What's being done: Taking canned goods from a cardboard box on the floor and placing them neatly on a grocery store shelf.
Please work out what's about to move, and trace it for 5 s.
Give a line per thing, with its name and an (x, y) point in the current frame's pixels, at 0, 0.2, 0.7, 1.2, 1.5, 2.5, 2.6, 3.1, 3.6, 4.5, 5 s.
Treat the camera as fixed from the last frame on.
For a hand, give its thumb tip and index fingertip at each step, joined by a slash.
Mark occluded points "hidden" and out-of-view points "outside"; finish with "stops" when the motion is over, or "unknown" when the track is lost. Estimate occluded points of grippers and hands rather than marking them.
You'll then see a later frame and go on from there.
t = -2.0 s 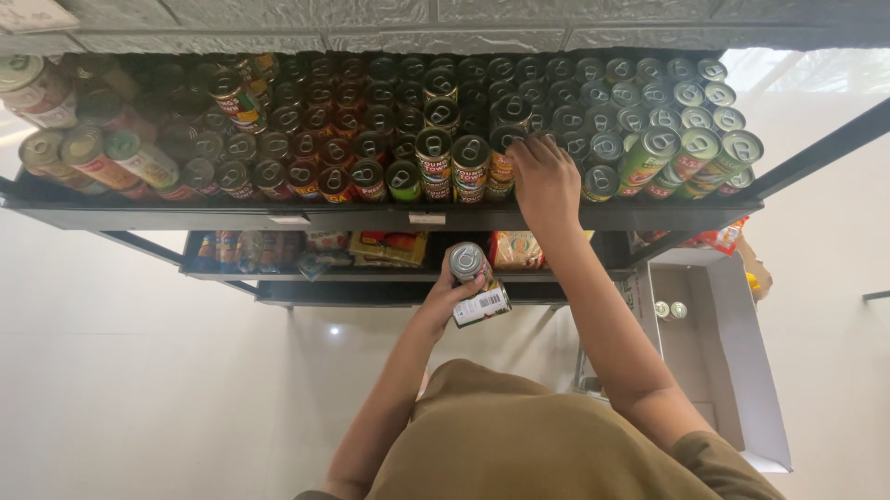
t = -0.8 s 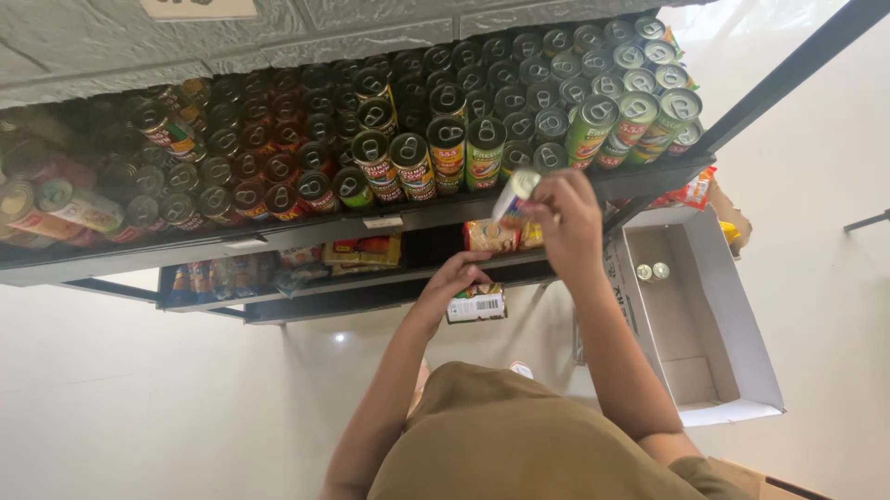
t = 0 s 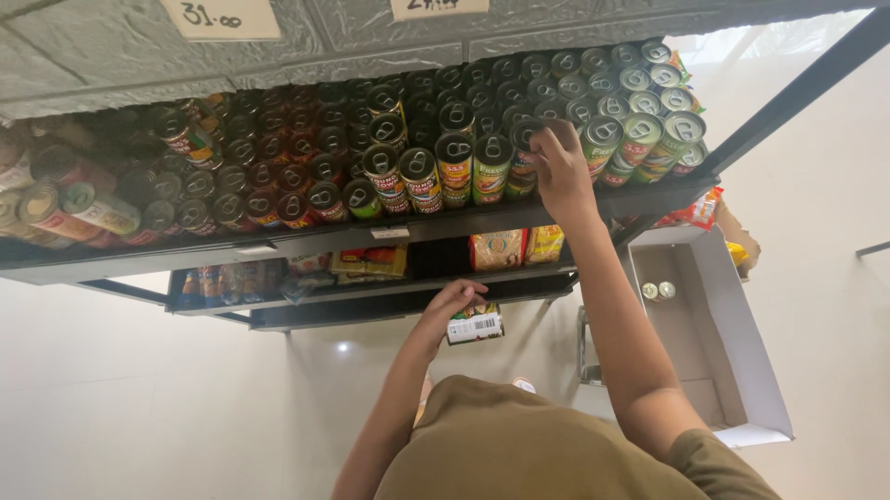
green and white tuna can: (474, 325) (475, 324) (496, 313) (533, 239) (538, 230) (583, 164) (581, 164) (563, 159) (559, 159) (554, 162) (557, 151)
yellow and red sardine can: (420, 176) (420, 176) (420, 176) (420, 176) (420, 176) (420, 176) (418, 168) (422, 170) (421, 158) stops
left hand: (470, 289)/(483, 292) (471, 289)/(484, 293) (496, 278)/(507, 282) (509, 238)/(512, 228) (531, 246)/(524, 221) (466, 209)/(464, 189) (427, 196)/(424, 171) (419, 183)/(415, 155) (412, 173)/(414, 149) (531, 182)/(538, 132) (526, 176)/(539, 133)
right hand: (533, 157)/(537, 146) (537, 162)/(540, 149) (543, 171)/(536, 145) (528, 258)/(540, 223) (564, 219)/(548, 217) (588, 179)/(605, 157) (582, 180)/(600, 159) (564, 174)/(581, 153) (554, 172)/(573, 153) (569, 178)/(564, 152) (565, 168)/(561, 139)

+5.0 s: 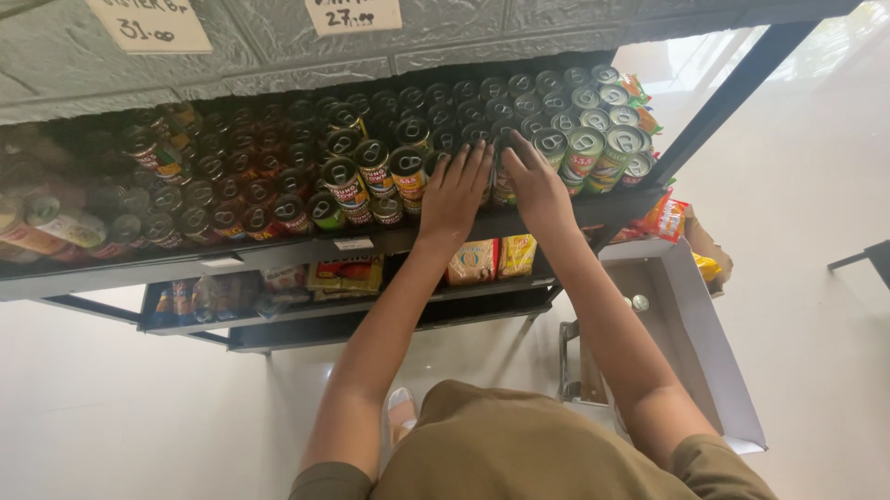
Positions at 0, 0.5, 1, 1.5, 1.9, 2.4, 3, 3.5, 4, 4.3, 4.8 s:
left hand: (480, 189)/(488, 148) (487, 193)/(491, 146) (478, 189)/(485, 148) (503, 196)/(503, 144) (503, 176)/(511, 146) (501, 167)/(508, 139) (531, 297)/(542, 277) (604, 365)/(623, 346) (552, 281)/(551, 266) (434, 214)/(426, 199) (421, 170)/(420, 144)
right hand: (514, 179)/(507, 151) (520, 184)/(512, 152) (522, 190)/(507, 142) (522, 189)/(517, 153) (502, 208)/(526, 194) (504, 200)/(521, 191) (544, 320)/(543, 303) (634, 363)/(631, 353) (578, 275)/(572, 263) (473, 222)/(481, 219) (430, 188)/(456, 191)

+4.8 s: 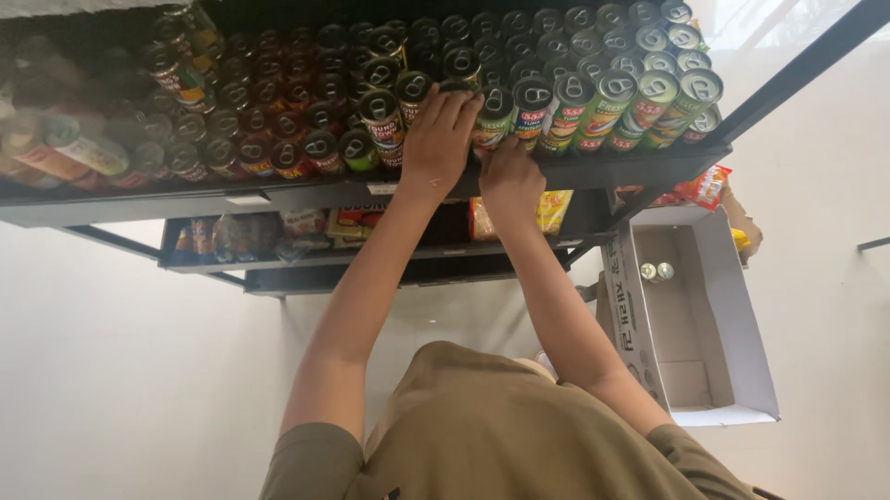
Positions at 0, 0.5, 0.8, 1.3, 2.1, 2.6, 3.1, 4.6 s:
light green tuna can: (494, 117) (494, 117) (492, 113) (482, 98) (466, 82) (465, 85) (469, 85) (500, 116)
left hand: (474, 125)/(477, 95) (488, 129)/(477, 91) (488, 133)/(492, 83) (495, 118)/(474, 70) (481, 103)/(457, 54) (479, 103)/(459, 55) (483, 105)/(465, 57) (503, 126)/(490, 96)
right hand: (479, 147)/(506, 152) (480, 155)/(498, 160) (494, 176)/(494, 158) (497, 176)/(491, 144) (481, 153)/(479, 129) (470, 147)/(479, 129) (488, 156)/(473, 131) (523, 182)/(517, 162)

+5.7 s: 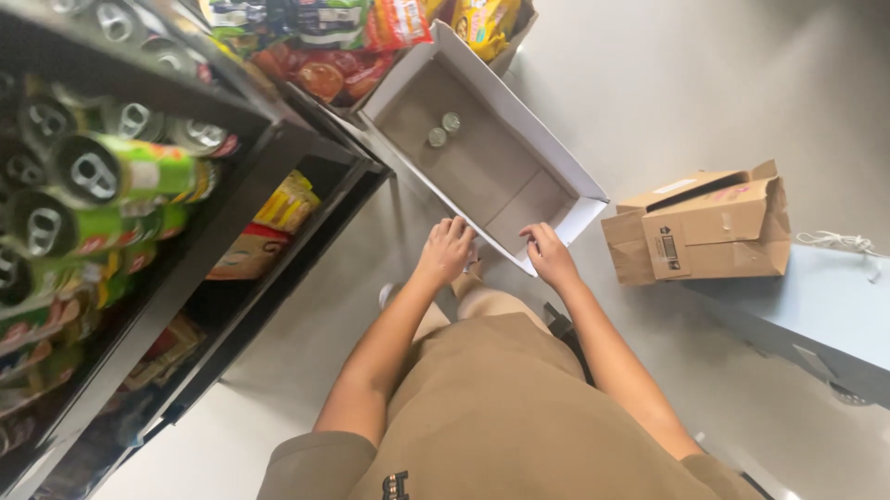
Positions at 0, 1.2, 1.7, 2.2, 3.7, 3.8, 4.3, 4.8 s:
green-label can: (437, 137) hidden (515, 224) (470, 225) (192, 416) (202, 400) (205, 307) (199, 207)
green and white can: (451, 124) (492, 199) (521, 197) (502, 201) (276, 343) (275, 317) (309, 107) outside
left hand: (470, 251)/(473, 231) (485, 214)/(503, 187) (518, 210)/(525, 170) (464, 219)/(452, 200) outside/(81, 492) (166, 484)/(99, 471) (124, 405)/(71, 353) (176, 292)/(60, 258)
right hand: (532, 243)/(523, 234) (575, 249)/(569, 241) (562, 184)/(571, 151) (516, 203)/(497, 194) (228, 444)/(196, 408) (230, 423)/(196, 387) (265, 219)/(236, 164) (149, 22)/outside

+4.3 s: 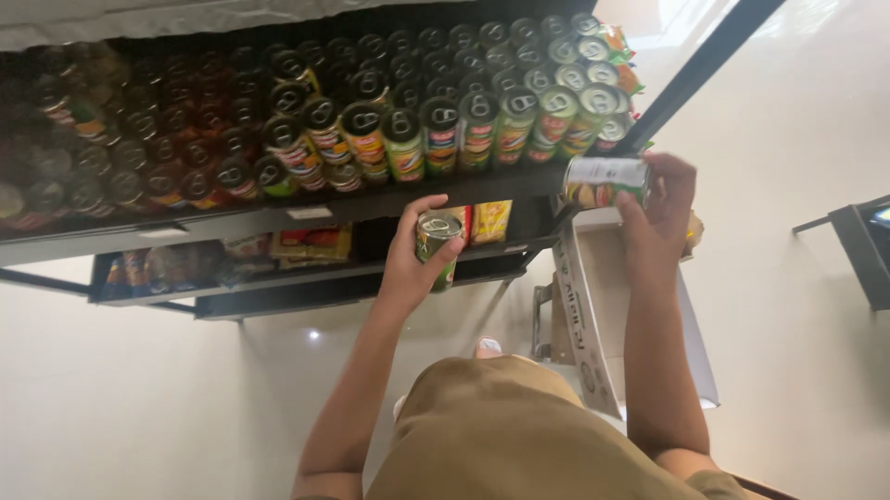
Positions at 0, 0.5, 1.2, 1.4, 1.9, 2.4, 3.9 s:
green-label can: (439, 247) (527, 183) (537, 156) (520, 100) (523, 33) (526, 15) hidden
green and white can: (606, 182) (690, 81) (658, 71) (634, 39) (569, 30) (560, 22) hidden
left hand: (461, 241)/(443, 201) (559, 201)/(538, 151) (570, 177)/(549, 123) (562, 120)/(529, 57) (553, 50)/outside (552, 24)/outside (550, 104)/(553, 59)
right hand: (619, 201)/(651, 165) (679, 98)/(718, 90) (643, 98)/(654, 83) (634, 74)/(637, 60) (559, 54)/(564, 35) (556, 55)/(562, 35) (575, 96)/(576, 56)

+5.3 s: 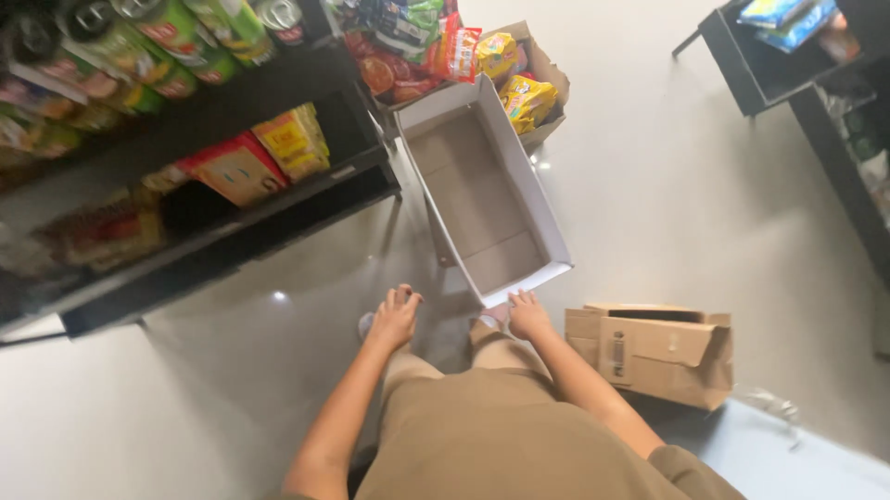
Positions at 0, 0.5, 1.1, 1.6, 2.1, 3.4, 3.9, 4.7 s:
white cardboard box: (481, 192) (497, 208) (497, 215) (486, 221) (501, 212) (496, 308) stops
yellow noodle multipack: (495, 56) (495, 56) (495, 56) (495, 56) (495, 56) (495, 56) (495, 56) (471, 209)
left hand: (412, 319)/(421, 300) (480, 323)/(484, 312) (483, 321)/(476, 311) (533, 302)/(527, 300) (532, 283)/(524, 285) (546, 234)/(541, 235) (526, 233)/(519, 237) (502, 223)/(492, 234)
right hand: (516, 318)/(517, 312) (546, 321)/(540, 309) (559, 313)/(546, 311) (610, 247)/(604, 250) (610, 234)/(602, 239) (606, 158)/(597, 165) (614, 176)/(606, 181) (606, 254)/(598, 257)

